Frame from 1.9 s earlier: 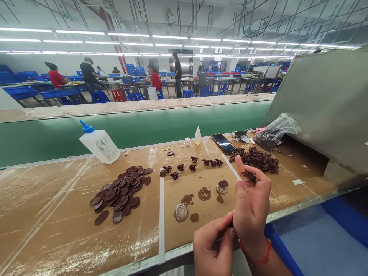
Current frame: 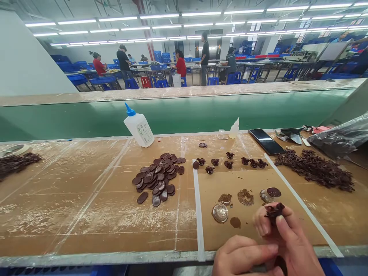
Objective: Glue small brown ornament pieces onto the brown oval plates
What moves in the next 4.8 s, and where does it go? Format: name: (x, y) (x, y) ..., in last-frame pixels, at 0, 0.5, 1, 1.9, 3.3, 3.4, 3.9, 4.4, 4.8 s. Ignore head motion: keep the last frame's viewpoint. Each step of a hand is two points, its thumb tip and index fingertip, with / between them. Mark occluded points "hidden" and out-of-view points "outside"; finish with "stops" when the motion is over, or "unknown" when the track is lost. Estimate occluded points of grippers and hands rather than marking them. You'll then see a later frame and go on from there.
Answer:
small brown ornament piece: (274, 211) (247, 203) (230, 205) (225, 208) (230, 210) (229, 210) (231, 210) (227, 210) (227, 209)
brown oval plate: hidden (241, 268) (222, 268) (222, 273) hidden hidden hidden hidden hidden
right hand: (272, 216)/(265, 220) (248, 207)/(242, 202) (232, 206)/(227, 210) (225, 211)/(230, 218) (228, 218)/(239, 222) (227, 216)/(238, 221) (230, 217)/(238, 223) (224, 216)/(234, 221) (224, 218)/(235, 223)

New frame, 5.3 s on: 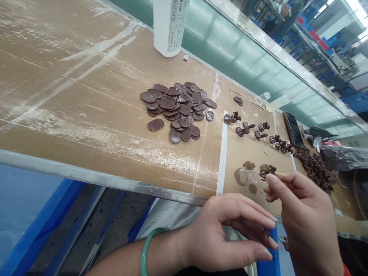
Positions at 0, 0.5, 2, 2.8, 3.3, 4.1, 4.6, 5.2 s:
small brown ornament piece: (268, 172) (259, 169) (299, 211) (297, 214) (286, 213) (297, 216) (309, 220) (309, 221)
brown oval plate: (266, 236) (267, 233) (293, 213) (292, 213) (288, 210) (294, 213) (301, 214) (301, 216)
left hand: (278, 271)/(287, 242) (282, 269)/(289, 236) (303, 239)/(306, 207) (298, 235)/(297, 203) (297, 229)/(290, 204) (301, 232)/(293, 208) (302, 235)/(299, 206) (306, 237)/(299, 211)
right hand: (265, 175)/(267, 184) (258, 172)/(259, 182) (296, 214)/(292, 209) (292, 217)/(292, 209) (284, 217)/(283, 210) (294, 220)/(295, 214) (305, 221)/(314, 223) (308, 223)/(315, 228)

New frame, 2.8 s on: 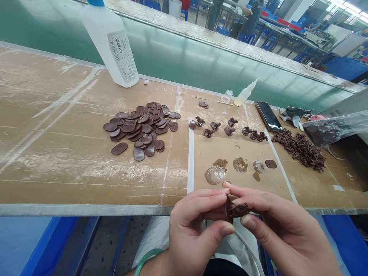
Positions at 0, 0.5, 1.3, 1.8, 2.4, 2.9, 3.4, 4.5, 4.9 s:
small brown ornament piece: (239, 209) (235, 209) (241, 211) (245, 213) (246, 214) (248, 215) (247, 214) (247, 211) (249, 212)
brown oval plate: (229, 209) (227, 207) (232, 209) (236, 209) stops
left hand: (237, 230)/(229, 199) (235, 224)/(227, 201) (240, 227)/(230, 204) (239, 230)/(232, 201) (242, 231)/(234, 206) stops
right hand: (239, 213)/(231, 205) (236, 214)/(227, 207) (242, 215)/(233, 210) (247, 214)/(242, 216) (250, 216)/(245, 221) (250, 215)/(249, 220) (250, 214)/(246, 218) (250, 215)/(248, 219) (252, 217)/(253, 222)

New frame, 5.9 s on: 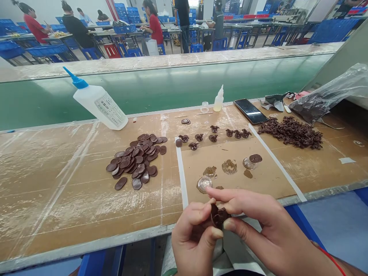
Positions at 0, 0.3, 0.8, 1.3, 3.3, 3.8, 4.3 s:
small brown ornament piece: (221, 217) (222, 217) (214, 209) (214, 200) (259, 146) stops
brown oval plate: (214, 217) (215, 217) (209, 212) (213, 205) (257, 149) stops
large white glue bottle with blue nozzle: (101, 107) (101, 107) (101, 107) (101, 107) (101, 107) (101, 107) (93, 109)
left hand: (219, 234)/(212, 215) (220, 235)/(213, 215) (212, 223)/(206, 203) (219, 215)/(210, 201) unknown
right hand: (228, 218)/(219, 221) (232, 218)/(225, 226) (233, 220)/(227, 182) (234, 214)/(221, 191) (257, 130)/(256, 129) (260, 136)/(256, 134) (278, 120)/(275, 122)

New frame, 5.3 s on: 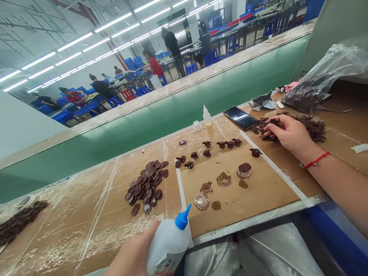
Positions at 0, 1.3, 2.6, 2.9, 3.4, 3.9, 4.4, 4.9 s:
large white glue bottle with blue nozzle: hidden (174, 227) (176, 229) (176, 228) (131, 191) (97, 164) (108, 158) (104, 159)

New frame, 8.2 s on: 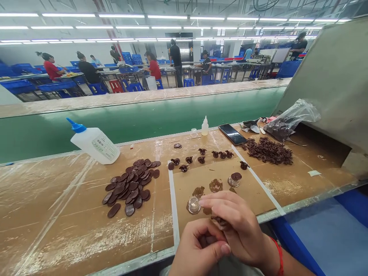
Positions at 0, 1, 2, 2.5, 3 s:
small brown ornament piece: (219, 221) (205, 193) (198, 197) stops
left hand: (234, 248)/(226, 247) (178, 247)/(178, 222) (172, 248)/(175, 224) stops
right hand: (222, 224)/(208, 215) (207, 195)/(206, 198) (198, 199)/(196, 202) stops

